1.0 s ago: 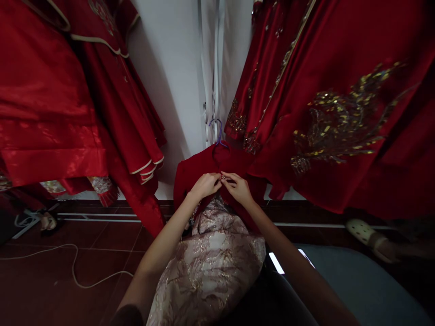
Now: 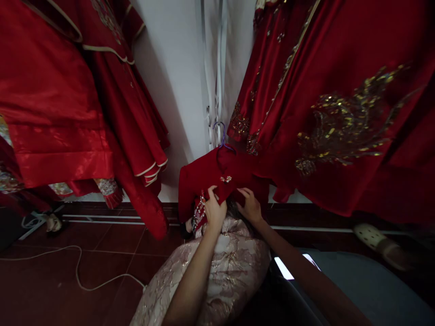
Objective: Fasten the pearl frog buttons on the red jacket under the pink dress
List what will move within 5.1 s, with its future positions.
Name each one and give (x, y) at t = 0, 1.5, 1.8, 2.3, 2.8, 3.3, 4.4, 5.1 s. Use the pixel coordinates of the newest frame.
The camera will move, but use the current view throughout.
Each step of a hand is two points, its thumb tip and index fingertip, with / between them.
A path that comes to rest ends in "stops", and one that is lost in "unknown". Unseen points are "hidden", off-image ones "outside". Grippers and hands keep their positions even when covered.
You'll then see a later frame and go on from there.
left hand: (222, 200)/(216, 189) (205, 198)/(204, 195) (203, 196)/(199, 193) (206, 196)/(205, 192) (206, 196)/(205, 193) (205, 213)/(205, 204) (219, 211)/(215, 208) (219, 212)/(216, 208)
right hand: (239, 201)/(239, 189) (212, 202)/(215, 196) (214, 203)/(217, 201) (209, 192)/(210, 191) (210, 192)/(211, 191) (225, 205)/(222, 204) (221, 206)/(220, 203) (223, 209)/(221, 204)

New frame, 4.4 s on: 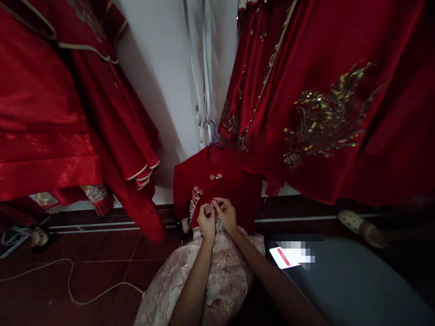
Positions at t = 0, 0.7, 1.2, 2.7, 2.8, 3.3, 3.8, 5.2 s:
left hand: (214, 208)/(210, 205) (214, 209)/(211, 205) (212, 209)/(211, 206) (213, 208)/(211, 207) (214, 209)/(211, 207) (213, 208)/(213, 210) (199, 191)/(201, 190) (216, 173)/(216, 174)
right hand: (216, 203)/(215, 200) (218, 206)/(216, 201) (217, 205)/(216, 201) (219, 208)/(217, 203) (219, 208)/(217, 203) (219, 208)/(217, 206) (222, 210)/(220, 209) (222, 186)/(220, 185)

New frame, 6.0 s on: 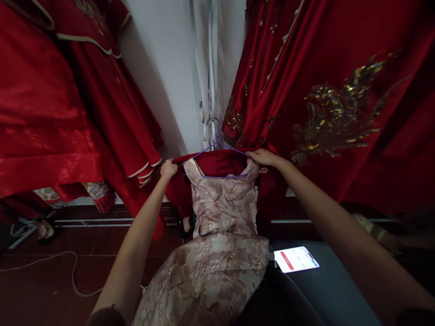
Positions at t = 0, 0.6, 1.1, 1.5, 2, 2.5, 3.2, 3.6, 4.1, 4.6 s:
red jacket with pearl buttons: (217, 165) (180, 215) stops
left hand: (177, 166)/(177, 163) (187, 167)/(186, 161) (180, 175)/(178, 181) (217, 182)/(216, 181) (216, 188)/(216, 190) (220, 186)/(222, 188) (175, 174)/(179, 176) stops
right hand: (244, 152)/(250, 160) (253, 159)/(252, 158) (269, 163)/(268, 164) (255, 167)/(255, 168) (272, 165)/(272, 168) (253, 156)/(251, 155) (244, 154)/(244, 153) stops

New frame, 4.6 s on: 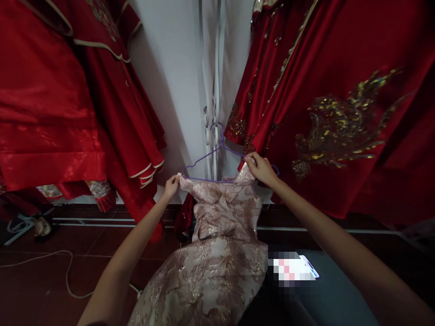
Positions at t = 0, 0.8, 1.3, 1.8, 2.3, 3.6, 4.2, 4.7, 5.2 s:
red jacket with pearl buttons: (185, 217) (185, 217) (185, 217) hidden hidden (180, 185) (193, 171) (220, 166) (223, 169)
left hand: (180, 177)/(182, 178) (180, 179)/(183, 180) (191, 164)/(193, 162) unknown
right hand: (247, 160)/(246, 160) (247, 160)/(245, 160) (242, 162)/(241, 164) (241, 160)/(241, 166) (243, 160)/(241, 164) (213, 166)/(209, 169) (227, 161)/(224, 154) (284, 169)/(278, 162) (237, 170)/(237, 168)

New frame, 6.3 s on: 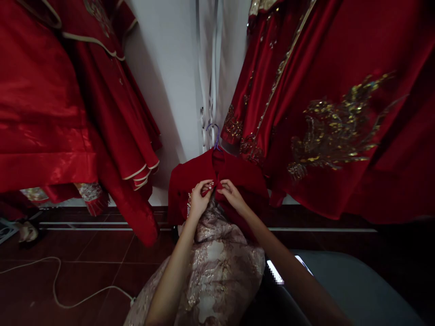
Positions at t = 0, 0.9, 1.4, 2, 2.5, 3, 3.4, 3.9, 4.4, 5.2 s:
red jacket with pearl buttons: (217, 172) (218, 174) (217, 172) (217, 171) (217, 171) (217, 177) (218, 182) stops
left hand: (212, 190)/(212, 183) (212, 191)/(210, 189) (215, 192)/(215, 190) (216, 190)/(215, 189) (217, 190)/(215, 189) (220, 201)/(218, 190) (223, 198)/(227, 196) (200, 202)/(197, 201) (198, 204)/(201, 197) (199, 197)/(196, 192)
right hand: (220, 191)/(220, 186) (218, 192)/(218, 186) (219, 188)/(216, 182) (219, 189)/(217, 179) (219, 189)/(217, 179) (223, 209)/(229, 194) (235, 203)/(228, 201) (226, 216)/(225, 210) (203, 206)/(207, 198) (205, 199)/(208, 196)

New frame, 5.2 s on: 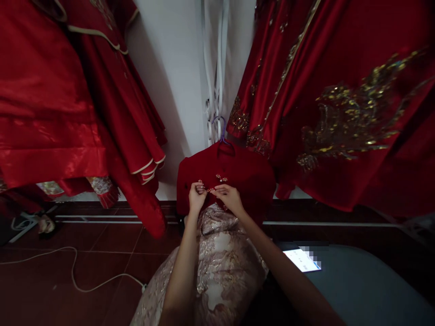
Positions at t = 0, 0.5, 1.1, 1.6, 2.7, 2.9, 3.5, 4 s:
left hand: (206, 191)/(203, 186) (205, 188)/(204, 184) (204, 189)/(205, 186) (207, 207)/(208, 199) (204, 199)/(186, 188) (203, 200)/(191, 192) (202, 201)/(199, 196) (215, 205)/(213, 200)
right hand: (212, 192)/(214, 190) (209, 185)/(210, 183) (209, 184)/(209, 182) (225, 204)/(221, 203) (221, 211)/(223, 208) (223, 211)/(223, 208) (226, 205)/(225, 203) (227, 198)/(225, 195)

